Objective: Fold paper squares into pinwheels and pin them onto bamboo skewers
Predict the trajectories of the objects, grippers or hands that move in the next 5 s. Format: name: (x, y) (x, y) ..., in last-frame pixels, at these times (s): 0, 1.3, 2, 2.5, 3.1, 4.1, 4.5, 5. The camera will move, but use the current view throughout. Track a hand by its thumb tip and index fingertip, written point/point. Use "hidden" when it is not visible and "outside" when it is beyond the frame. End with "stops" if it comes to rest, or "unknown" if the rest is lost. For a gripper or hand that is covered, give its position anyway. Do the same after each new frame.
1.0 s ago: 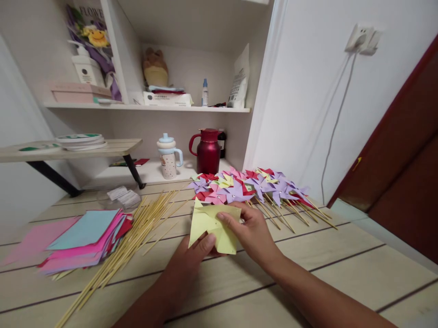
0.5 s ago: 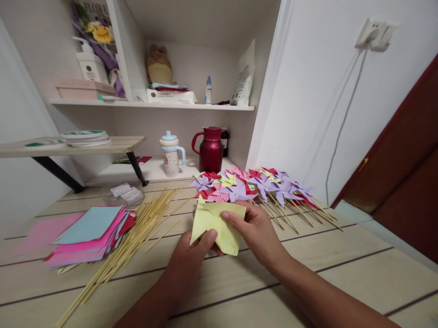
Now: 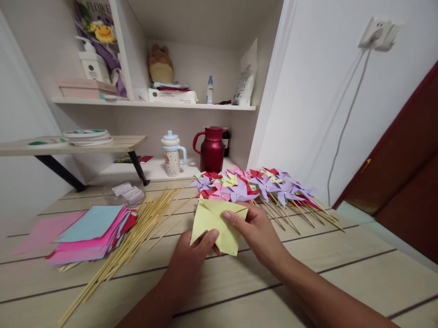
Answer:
yellow paper pinwheel square: (218, 226) (212, 220) (212, 218) (216, 215) (214, 217) (215, 219) (212, 222) (212, 223)
left hand: (218, 229)/(220, 244) (214, 223)/(214, 224) (208, 224)/(206, 240) (211, 225)/(211, 233) (200, 218)/(208, 214) (204, 218)/(211, 214) (205, 218)/(217, 226) (205, 222)/(203, 244)
right hand: (224, 213)/(223, 218) (218, 218)/(214, 214) (214, 221)/(211, 215) (223, 212)/(217, 211) (221, 216)/(214, 213) (221, 216)/(217, 215) (219, 220)/(217, 223) (219, 220)/(217, 220)

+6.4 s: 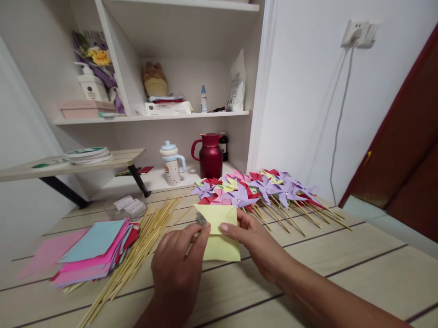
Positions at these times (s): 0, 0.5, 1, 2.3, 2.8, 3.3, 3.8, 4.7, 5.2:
left hand: (198, 239)/(209, 227) (202, 241)/(212, 229) (202, 240)/(212, 229) (209, 225)/(213, 230) (214, 234)/(212, 245) (206, 228)/(210, 244) (205, 230)/(204, 230) (191, 223)/(198, 225) (210, 235)/(208, 252)
right hand: (222, 225)/(216, 214) (222, 226)/(219, 217) (223, 224)/(219, 211) (226, 231)/(222, 206) (222, 233)/(219, 212) (217, 233)/(214, 230) (217, 229)/(213, 226) (217, 228)/(213, 226) (215, 236)/(212, 234)

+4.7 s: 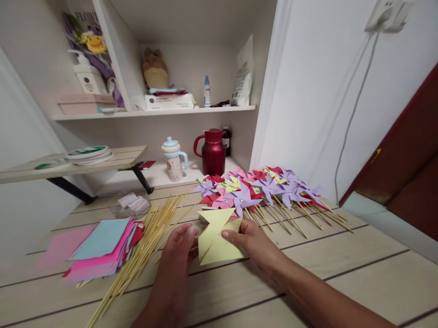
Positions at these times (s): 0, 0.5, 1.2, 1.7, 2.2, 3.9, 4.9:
yellow paper pinwheel square: (218, 235) (217, 242) (215, 245) (217, 248) (219, 245) (199, 234) (198, 235)
left hand: (195, 227)/(201, 228) (213, 239)/(211, 254) (210, 239)/(207, 251) (211, 242)/(208, 250) (217, 241)/(218, 241) unknown
right hand: (221, 233)/(216, 229) (219, 242)/(216, 238) (216, 244)/(210, 245) (214, 247)/(217, 250) (217, 245)/(218, 244) (220, 234)/(217, 224) (220, 244)/(212, 229)

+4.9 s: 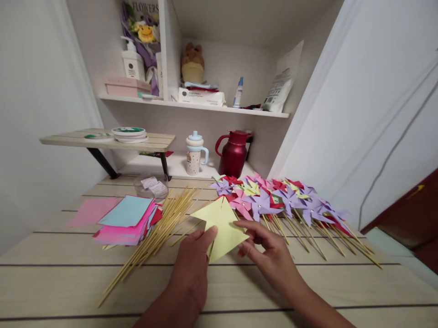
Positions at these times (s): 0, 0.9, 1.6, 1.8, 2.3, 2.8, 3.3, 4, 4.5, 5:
yellow paper pinwheel square: (220, 227) (218, 224) (223, 222) (226, 222) (227, 223) (229, 223) (231, 223) (228, 221) (234, 228) (240, 238)
left hand: (220, 226)/(224, 225) (221, 223)/(222, 222) (229, 228)/(228, 225) (232, 230)/(230, 229) (236, 232)/(233, 234) (231, 232)/(233, 240) (231, 230)/(233, 241) (229, 231)/(228, 241) (225, 233)/(230, 237) (229, 238)/(235, 242)
right hand: (241, 241)/(235, 224) (238, 244)/(228, 234) (237, 241)/(233, 246) (240, 240)/(237, 247) (240, 234)/(241, 243) (241, 234)/(242, 243) (241, 235)/(243, 243) (237, 237)/(241, 242) (248, 235)/(258, 195) (241, 238)/(240, 238)

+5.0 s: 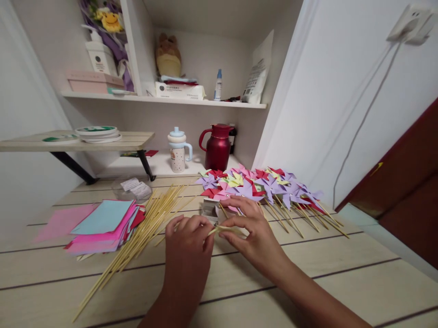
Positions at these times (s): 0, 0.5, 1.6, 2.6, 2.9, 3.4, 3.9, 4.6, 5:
yellow paper pinwheel square: (220, 230) (228, 218) (222, 231) (216, 226) (202, 214) (200, 216) (194, 212) (208, 221) (211, 220)
left hand: (210, 231)/(217, 235) (199, 215)/(199, 202) (219, 230)/(217, 233) (214, 228)/(215, 230) (197, 218)/(200, 216) (196, 219)/(197, 215) (191, 215)/(190, 210) (203, 221)/(209, 218) unknown
right hand: (221, 230)/(220, 230) (226, 221)/(222, 216) (220, 234)/(219, 227) (225, 218)/(220, 216) (226, 220)/(231, 195) (223, 232)/(212, 214) (223, 238)/(217, 220) (221, 241)/(211, 238) (218, 230)/(221, 240)

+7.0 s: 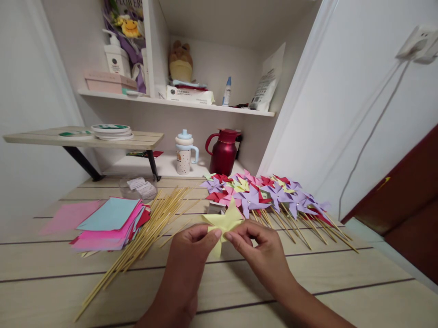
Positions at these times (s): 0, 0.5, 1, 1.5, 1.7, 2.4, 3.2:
yellow paper pinwheel square: (222, 225) (218, 222) (219, 229) (228, 233) (230, 235) (235, 222) (230, 227)
left hand: (221, 228)/(225, 238) (209, 224)/(212, 230) (212, 228)/(216, 233) (221, 234)/(227, 239) (222, 235)/(229, 238) (233, 228)/(236, 226) (234, 231)/(229, 230)
right hand: (228, 233)/(237, 248) (243, 224)/(249, 202) (237, 225)/(249, 193) (233, 234)/(231, 235) (236, 234)/(235, 239) (240, 224)/(237, 224) (234, 229)/(231, 230)

